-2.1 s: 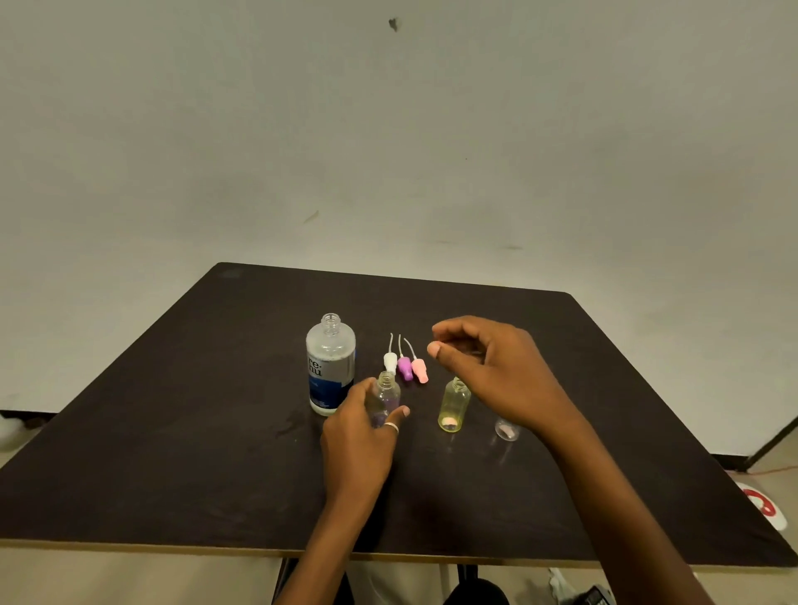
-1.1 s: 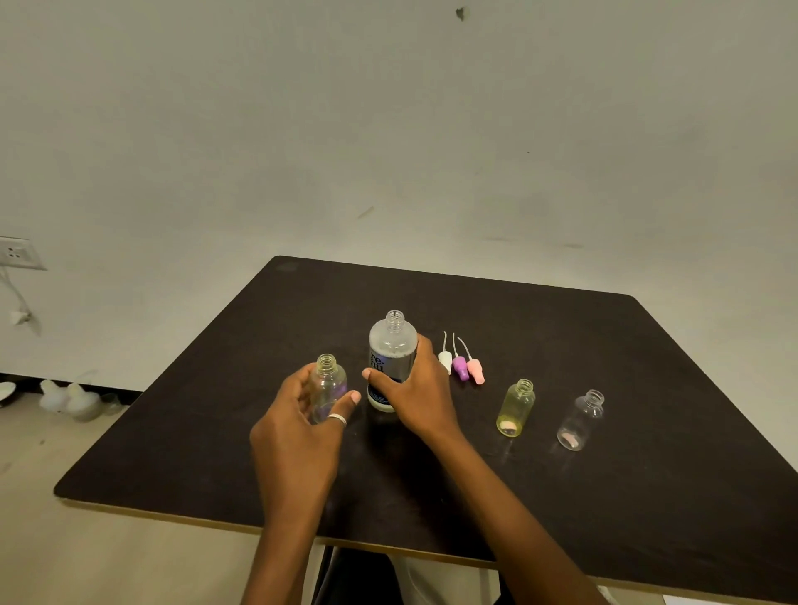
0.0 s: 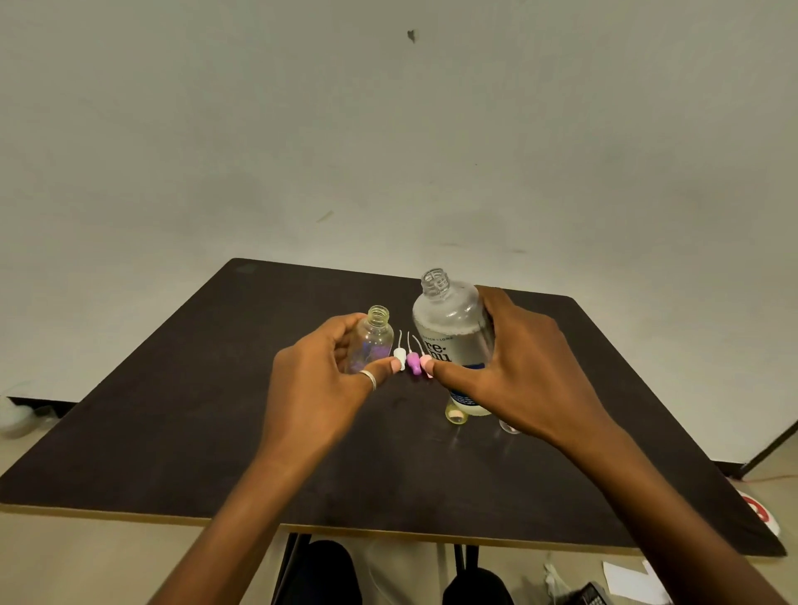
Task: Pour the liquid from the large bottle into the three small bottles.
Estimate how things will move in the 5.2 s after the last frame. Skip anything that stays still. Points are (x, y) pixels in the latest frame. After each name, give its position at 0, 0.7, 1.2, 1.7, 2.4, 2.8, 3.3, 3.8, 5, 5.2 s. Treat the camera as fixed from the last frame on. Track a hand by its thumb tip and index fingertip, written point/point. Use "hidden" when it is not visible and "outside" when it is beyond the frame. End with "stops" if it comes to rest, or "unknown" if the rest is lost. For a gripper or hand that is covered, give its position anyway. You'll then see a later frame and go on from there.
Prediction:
large clear bottle with blue label: (456, 342) (464, 348) (463, 351) (463, 360) (465, 359) (466, 358) (469, 356) stops
small bottle with purple patch: (372, 342) (388, 349) (384, 354) (384, 364) (387, 367) stops
left hand: (400, 362)/(370, 310) (415, 368)/(381, 313) (409, 369)/(375, 316) (408, 381)/(375, 327) (408, 385)/(378, 328) (408, 385)/(377, 329) (410, 388)/(383, 340) (412, 388)/(392, 345) (410, 390)/(387, 342) (411, 389)/(386, 341)
right hand: (427, 363)/(456, 298) (441, 382)/(460, 296) (444, 384)/(454, 308) (444, 392)/(452, 313) (444, 392)/(452, 311) (451, 391)/(452, 309) (455, 393)/(454, 311) (460, 393)/(455, 310) stops

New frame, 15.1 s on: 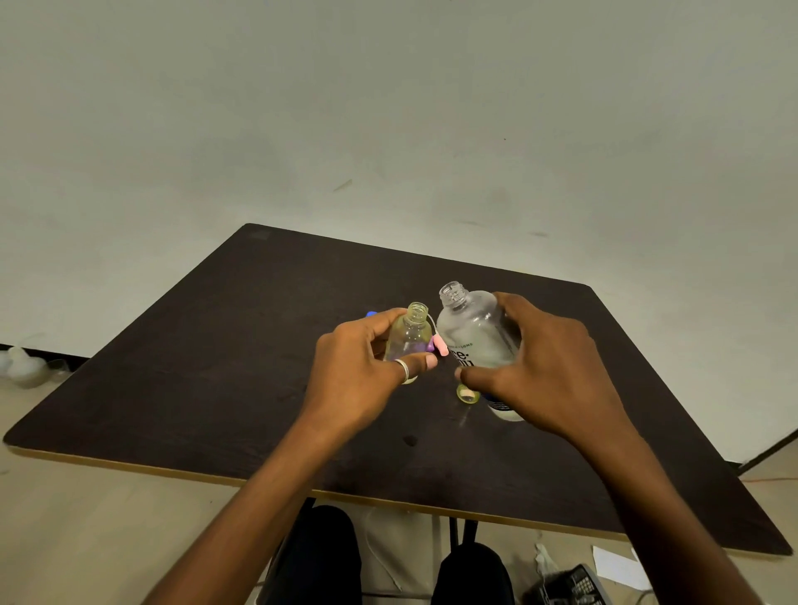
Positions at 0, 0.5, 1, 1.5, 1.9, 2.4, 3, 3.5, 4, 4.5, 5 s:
large clear bottle with blue label: (484, 347) (514, 344) (560, 344) (560, 353) (571, 357) (569, 357) (540, 355) stops
small bottle with purple patch: (409, 341) (409, 335) (416, 355) (438, 349) stops
small yellow-tinted bottle: (468, 392) (468, 392) (468, 392) (468, 392) (468, 392) (464, 364) stops
left hand: (433, 358)/(418, 310) (406, 353)/(393, 318) (406, 371)/(391, 342) (432, 372)/(394, 325) (498, 391)/(462, 344) (483, 377)/(461, 344) (479, 379)/(460, 324) (484, 384)/(467, 327) stops
right hand: (458, 371)/(480, 300) (486, 355)/(518, 299) (531, 355)/(564, 298) (535, 363)/(567, 308) (544, 365)/(579, 311) (541, 365)/(573, 311) (507, 381)/(539, 313) (520, 393)/(551, 312) (526, 398)/(554, 313) (527, 397)/(552, 313) (533, 396)/(552, 311)

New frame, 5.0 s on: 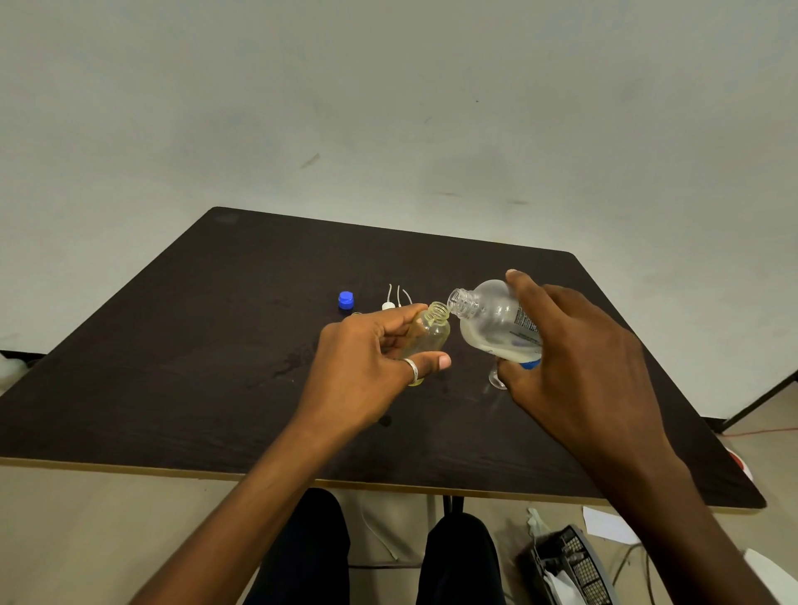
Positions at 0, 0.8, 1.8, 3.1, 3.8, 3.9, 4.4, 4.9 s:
right hand: (501, 369)/(516, 279) (511, 365)/(516, 278) (516, 364)/(518, 277) stops

